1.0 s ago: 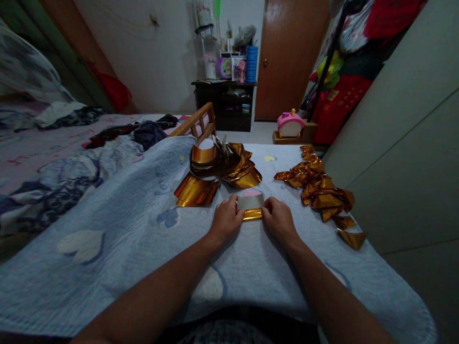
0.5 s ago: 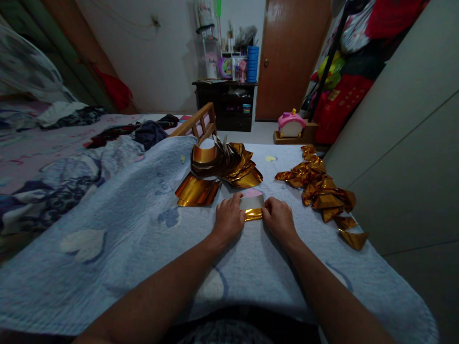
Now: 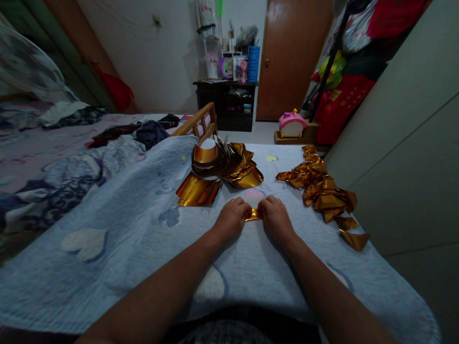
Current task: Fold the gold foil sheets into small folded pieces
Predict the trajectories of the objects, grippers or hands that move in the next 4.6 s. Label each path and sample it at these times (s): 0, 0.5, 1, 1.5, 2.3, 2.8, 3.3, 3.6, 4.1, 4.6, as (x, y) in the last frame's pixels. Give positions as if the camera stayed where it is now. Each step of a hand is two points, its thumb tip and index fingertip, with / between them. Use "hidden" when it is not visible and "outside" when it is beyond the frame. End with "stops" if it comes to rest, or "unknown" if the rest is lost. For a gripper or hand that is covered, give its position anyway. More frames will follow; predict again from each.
gold foil sheet with grey backing: (253, 214) (250, 215) (251, 215) (254, 214) (253, 212) (253, 208) (254, 205) (256, 201) (253, 219) (253, 216)
left hand: (245, 213)/(251, 217) (248, 218)/(249, 214) (245, 219)/(250, 214) (243, 221)/(251, 215) (249, 218)/(251, 217) (248, 211)/(247, 211) (239, 204)/(248, 201) (240, 208)/(247, 193) (248, 222)/(252, 222) (249, 223)/(252, 226)
right hand: (263, 208)/(259, 211) (253, 213)/(258, 212) (252, 215)/(259, 209) (273, 213)/(277, 201) (258, 215)/(256, 216) (259, 211)/(255, 211) (272, 208)/(268, 210) (267, 209)/(268, 213) (257, 223)/(255, 224) (260, 226)/(258, 225)

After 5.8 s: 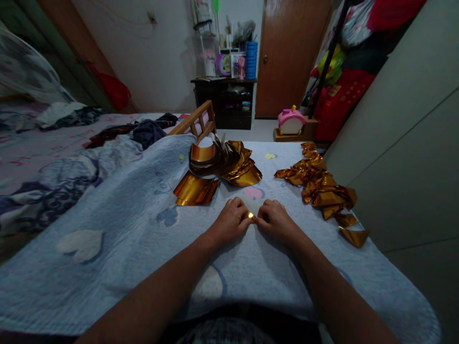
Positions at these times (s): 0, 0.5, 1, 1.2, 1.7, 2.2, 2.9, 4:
left hand: (251, 218)/(249, 222) (249, 219)/(248, 221) (249, 219)/(248, 219) (250, 219)/(249, 219) (250, 220)/(255, 218) (250, 220)/(254, 218) (250, 220)/(255, 220) (249, 219)/(245, 185)
right hand: (257, 218)/(259, 222) (258, 217)/(259, 221) (257, 217)/(259, 220) (258, 217)/(258, 218) (254, 218)/(255, 218) (254, 218)/(253, 212) (261, 219)/(250, 208) (257, 218)/(258, 209)

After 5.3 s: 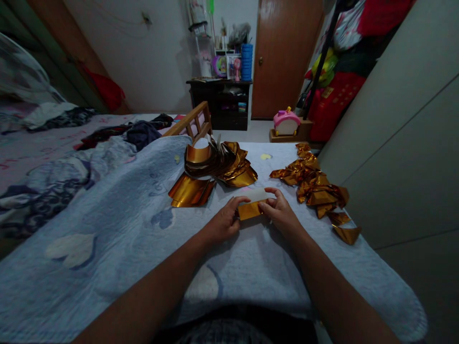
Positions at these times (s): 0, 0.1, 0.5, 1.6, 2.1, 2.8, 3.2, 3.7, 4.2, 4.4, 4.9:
gold foil sheet with grey backing: (251, 206) (251, 207) (251, 204) (248, 216) stops
left hand: (236, 224)/(250, 202) (238, 222)/(250, 205) (239, 213)/(245, 213) (245, 222)/(247, 224) (243, 225)/(243, 225) (243, 221)/(242, 223) stops
right hand: (258, 204)/(264, 192) (258, 204)/(264, 193) (258, 205)/(262, 193) (250, 227)/(250, 224) (250, 224)/(249, 223) (249, 220)/(251, 224) (249, 218)/(251, 221) stops

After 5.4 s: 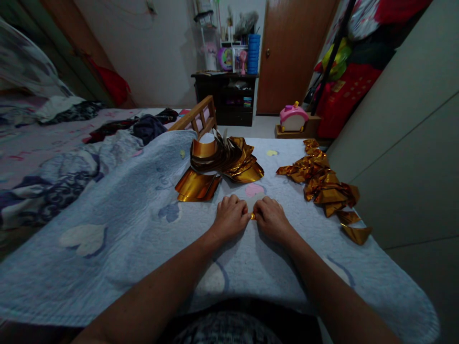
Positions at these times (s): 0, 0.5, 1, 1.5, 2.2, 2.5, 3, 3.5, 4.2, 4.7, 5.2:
gold foil sheet with grey backing: (252, 213) (251, 213) (254, 214) (257, 211) (259, 209) (257, 208) (256, 208) (253, 202) (249, 210) (251, 216) (253, 211)
left hand: (249, 215)/(245, 215) (249, 214)/(245, 215) (249, 214)/(245, 216) (248, 215)/(246, 215) (253, 215)/(251, 212) (253, 217)/(253, 196) (254, 218)/(253, 188) (254, 219)/(249, 184) (245, 192)/(245, 186) (250, 202)/(246, 200) (247, 205)/(250, 204)
right hand: (257, 212)/(254, 214) (254, 214)/(253, 211) (261, 215)/(250, 209) (270, 213)/(262, 206) (266, 204)/(269, 202) (264, 207)/(263, 202) (269, 199)/(265, 202) (261, 205)/(260, 200) (254, 206)/(255, 213) (257, 204)/(257, 214) (257, 206)/(260, 203)

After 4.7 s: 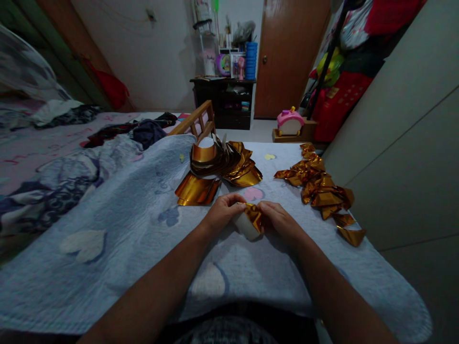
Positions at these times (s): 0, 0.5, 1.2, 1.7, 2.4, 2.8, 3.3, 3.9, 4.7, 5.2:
left hand: (248, 206)/(244, 204) (246, 208)/(249, 208) (241, 210)/(246, 210) (240, 210)/(244, 212) (245, 215)/(250, 214) (244, 213)/(250, 215) (244, 213)/(251, 215) (245, 215)/(249, 216) (243, 215)/(250, 216) (245, 219)/(250, 216)
right hand: (256, 207)/(255, 217) (255, 210)/(258, 206) (260, 212)/(257, 213) (267, 219)/(255, 214) (262, 223)/(251, 213) (264, 216)/(256, 216) (264, 219)/(252, 205) (250, 228)/(242, 213) (248, 216)/(249, 218) (249, 216)/(248, 216)

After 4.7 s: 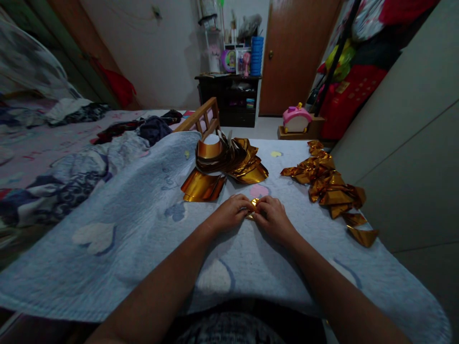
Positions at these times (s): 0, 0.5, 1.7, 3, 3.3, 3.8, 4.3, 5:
right hand: (253, 214)/(255, 216) (255, 214)/(254, 214) (256, 213)/(255, 213) (256, 212)/(253, 211) (253, 214)/(253, 212) (251, 215)/(253, 211) (255, 215)/(254, 210) (269, 221)/(255, 207)

